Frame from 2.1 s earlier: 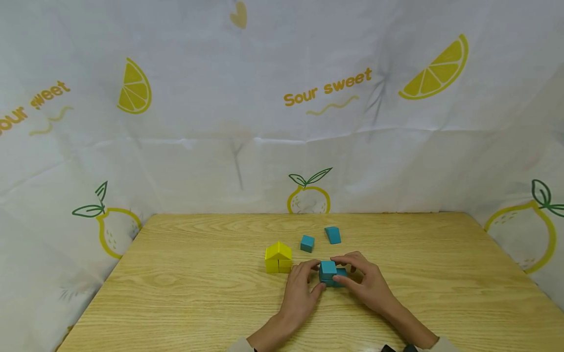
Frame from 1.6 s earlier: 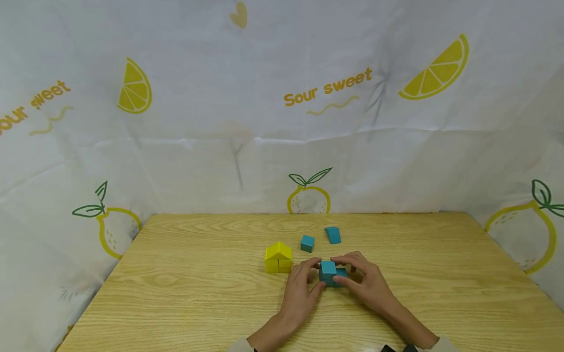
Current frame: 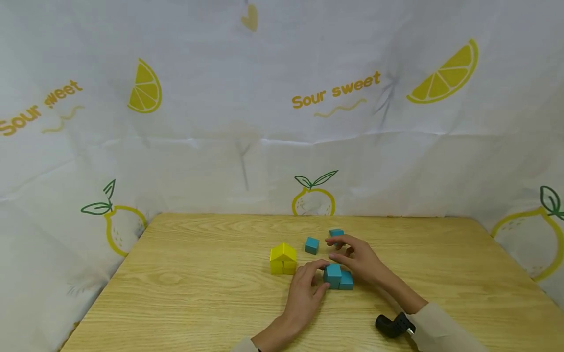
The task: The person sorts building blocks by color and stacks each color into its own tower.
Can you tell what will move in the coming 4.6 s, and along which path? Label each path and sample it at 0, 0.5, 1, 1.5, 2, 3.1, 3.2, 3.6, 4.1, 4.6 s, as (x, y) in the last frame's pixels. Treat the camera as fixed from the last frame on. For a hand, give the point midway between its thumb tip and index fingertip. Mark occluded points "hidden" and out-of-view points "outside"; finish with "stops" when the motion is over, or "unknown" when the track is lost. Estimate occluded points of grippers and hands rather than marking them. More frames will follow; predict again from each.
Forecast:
blue cube block: (312, 245) (312, 245) (312, 247) (318, 250) (319, 250) (328, 253) (330, 253) (341, 252) (349, 258) (349, 268)
right hand: (336, 250) (323, 248) (320, 249) (326, 252) (332, 253) (336, 252) (337, 252) (350, 251) (360, 258) (361, 268)

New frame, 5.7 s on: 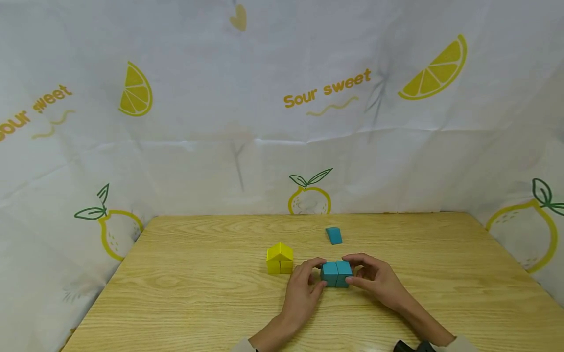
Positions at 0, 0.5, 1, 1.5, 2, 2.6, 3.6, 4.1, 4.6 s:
blue triangular block: (334, 236) (334, 236) (334, 236) (334, 236) (334, 236) (336, 237) (337, 241) (338, 242) (340, 245)
right hand: (354, 268) (354, 269) (363, 255) (357, 246) (346, 238) (340, 239) (343, 241) (346, 241) (350, 245)

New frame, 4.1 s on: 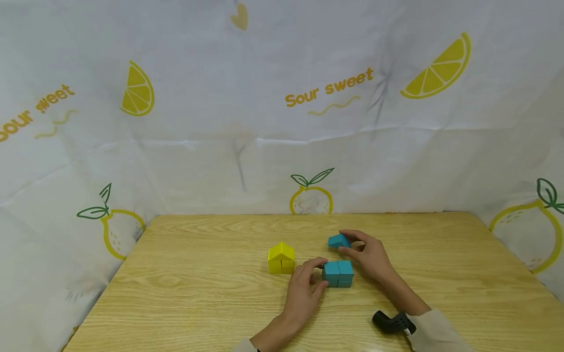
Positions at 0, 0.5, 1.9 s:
blue triangular block: (339, 242) (342, 245) (338, 264)
right hand: (347, 241) (352, 245) (346, 266)

